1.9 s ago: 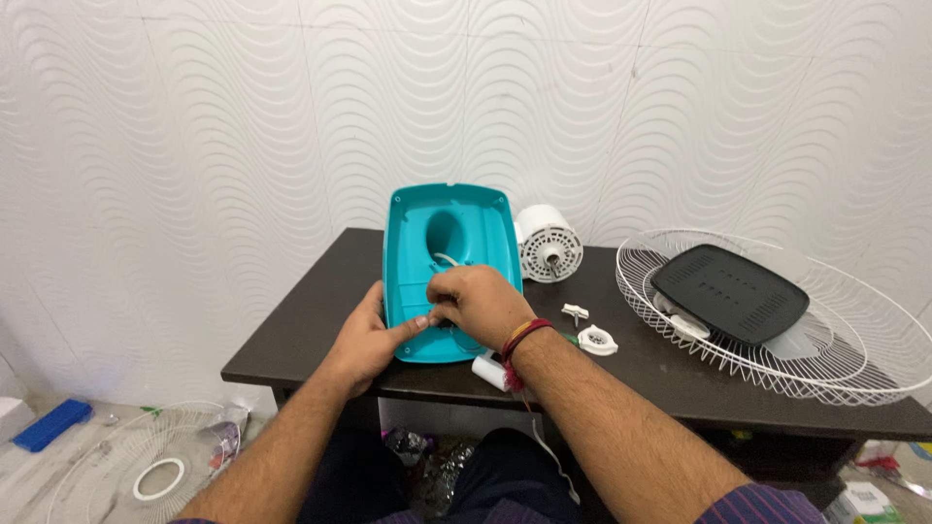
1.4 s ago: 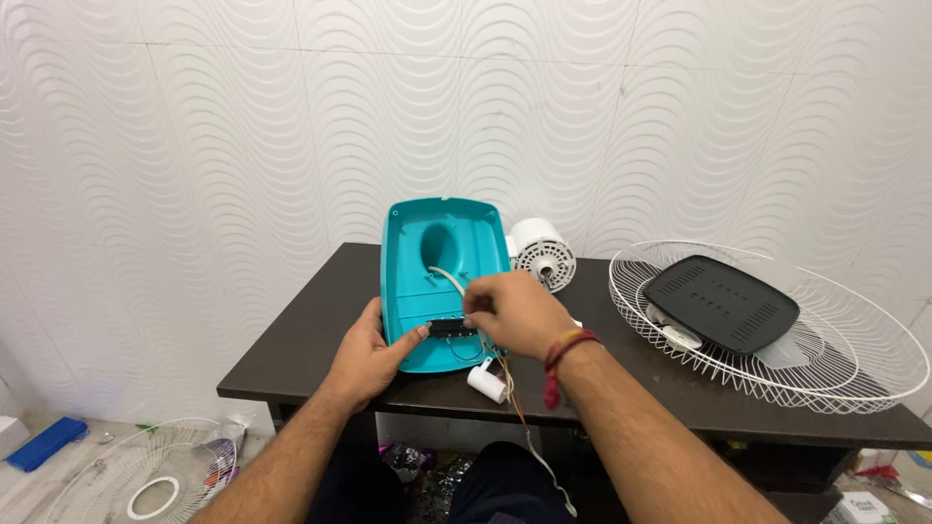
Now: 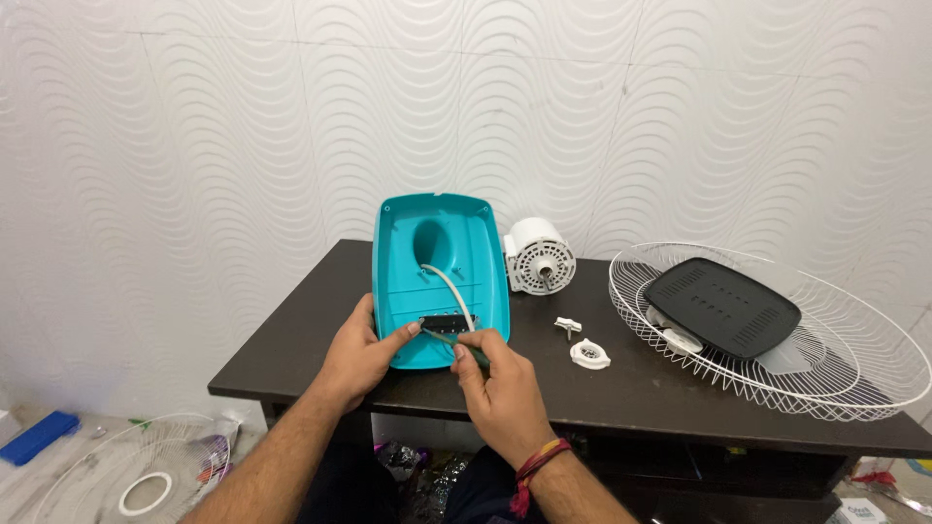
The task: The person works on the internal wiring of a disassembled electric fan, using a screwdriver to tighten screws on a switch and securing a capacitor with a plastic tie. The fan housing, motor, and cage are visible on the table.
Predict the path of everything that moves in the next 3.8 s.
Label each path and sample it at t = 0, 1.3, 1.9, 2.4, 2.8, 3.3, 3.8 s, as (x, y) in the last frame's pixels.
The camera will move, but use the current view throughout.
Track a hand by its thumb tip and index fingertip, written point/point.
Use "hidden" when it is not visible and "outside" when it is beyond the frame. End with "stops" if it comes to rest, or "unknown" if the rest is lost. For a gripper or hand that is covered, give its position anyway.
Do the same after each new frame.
green-handled screwdriver: (457, 345) (445, 349) (438, 345) (435, 340) (432, 344) (433, 336) (433, 331)
right hand: (459, 349)/(459, 343) (442, 361)/(441, 342) (439, 368)/(436, 342) (436, 355)/(436, 337) (440, 351)/(436, 338) (441, 350)/(439, 337) (438, 338)/(454, 331)

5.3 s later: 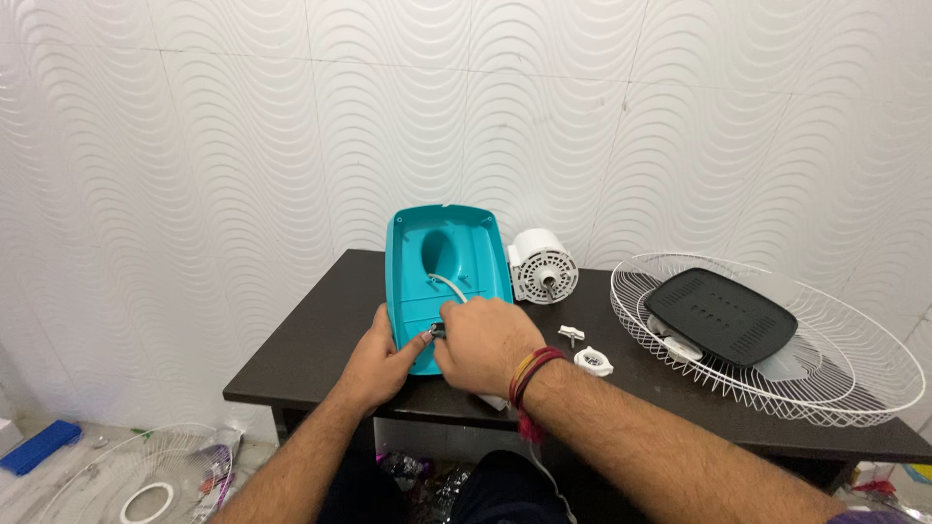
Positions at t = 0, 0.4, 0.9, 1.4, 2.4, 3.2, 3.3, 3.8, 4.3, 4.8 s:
right hand: (445, 343)/(460, 337) (436, 338)/(458, 344) (446, 346)/(459, 347) (465, 348)/(451, 332) (452, 347)/(453, 335) (453, 348)/(444, 331) (457, 347)/(448, 334) (448, 345)/(445, 329) (442, 329)/(459, 326) (453, 340)/(457, 340)

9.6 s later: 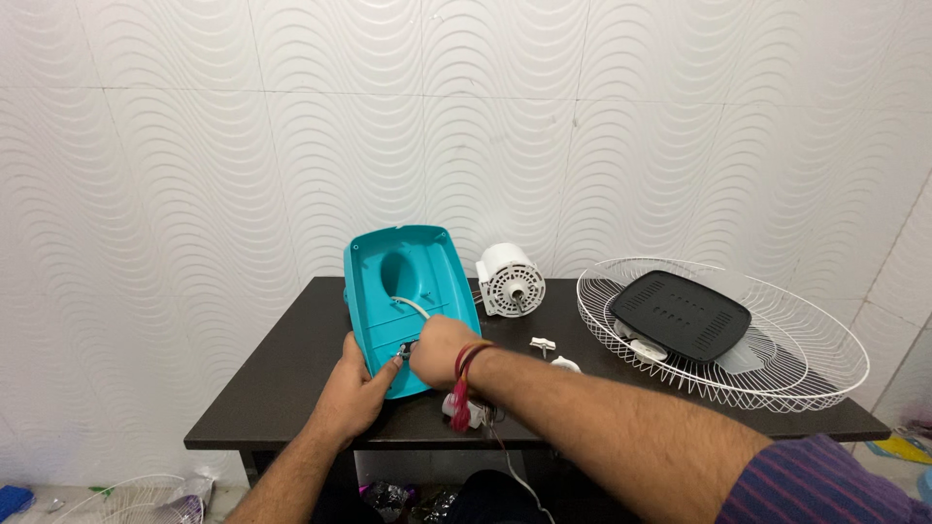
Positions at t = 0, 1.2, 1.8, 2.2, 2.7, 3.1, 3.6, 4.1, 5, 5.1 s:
teal plastic fan base: (412, 309) (408, 310) (418, 300) (416, 301) (426, 313) (438, 312) (427, 317) (423, 324) stops
green-handled screwdriver: hidden (445, 313) (474, 357) (478, 364) (475, 376) (480, 367) (510, 355) (491, 361) (472, 373) (472, 371)
white cylindrical capacitor with wires: (462, 410) (462, 410) (462, 410) (452, 412) (451, 404) (451, 401) (439, 406) (439, 406) (456, 400) (456, 398)
left hand: (397, 360)/(375, 338) (387, 361)/(366, 336) (394, 362)/(369, 320) (403, 368)/(389, 346) (397, 356)/(371, 325) (388, 353)/(382, 336) (371, 357)/(369, 333) (384, 363)/(370, 335) (380, 374)/(372, 336) (382, 375)/(374, 337)
right hand: (419, 357)/(431, 362) (456, 322)/(456, 327) (475, 356)/(475, 362) (452, 393)/(459, 370) (457, 399)/(462, 381) (461, 377)/(463, 369) (497, 355)/(501, 358) (461, 380)/(473, 370) (440, 418)/(459, 384) (439, 416)/(459, 385)

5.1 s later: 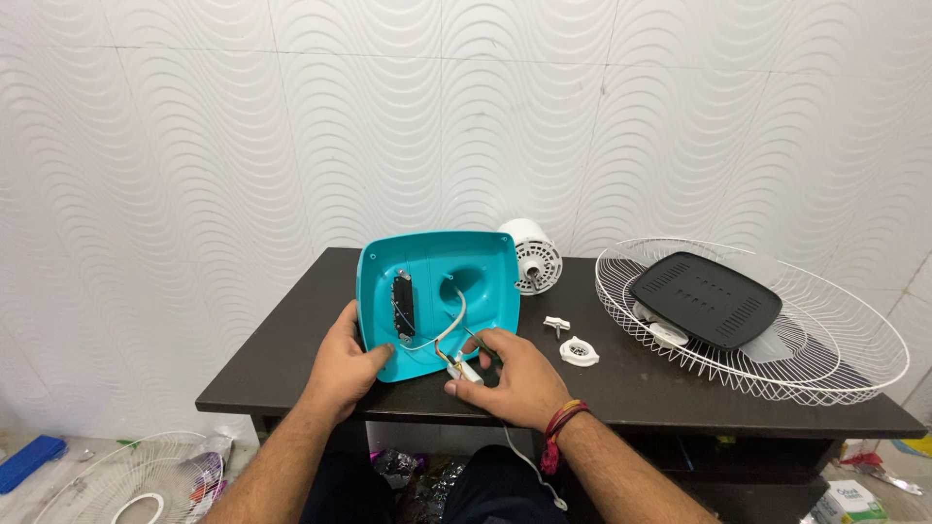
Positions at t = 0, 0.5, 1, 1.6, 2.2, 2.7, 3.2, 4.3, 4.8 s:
green-handled screwdriver: (484, 348) (521, 329) (515, 340) (526, 340) (539, 361) stops
right hand: (449, 390)/(470, 361) (518, 338)/(515, 318) (517, 353)/(513, 332) (528, 350)/(522, 335) (588, 338)/(584, 335) (583, 347)/(583, 347) (577, 352)/(592, 341) (407, 349)/(402, 330) (412, 348)/(413, 326)

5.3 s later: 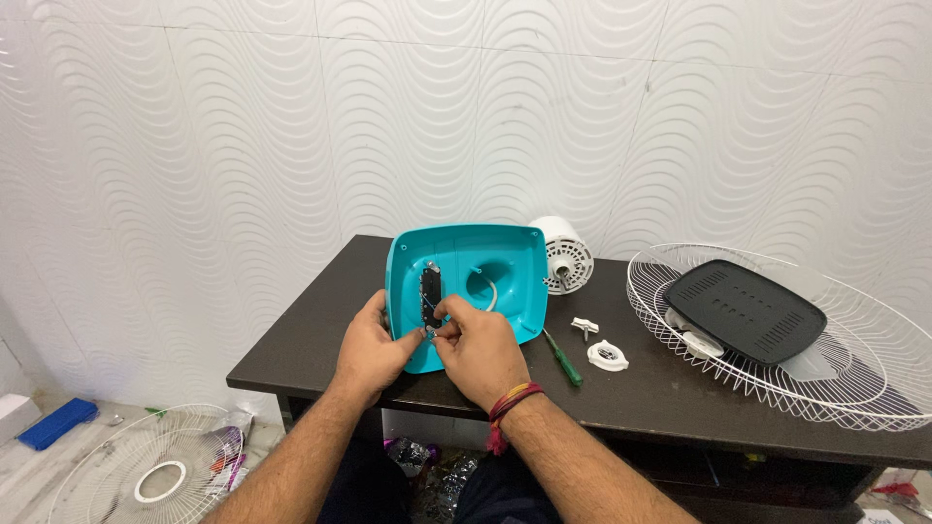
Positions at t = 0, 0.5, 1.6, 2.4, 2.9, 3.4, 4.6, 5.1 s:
right hand: (436, 338)/(439, 320) (437, 338)/(438, 318) (455, 335)/(450, 327) (434, 342)/(441, 338) (433, 335)/(443, 337) (433, 336)/(444, 340) (437, 332)/(442, 338) (442, 329)/(448, 327)

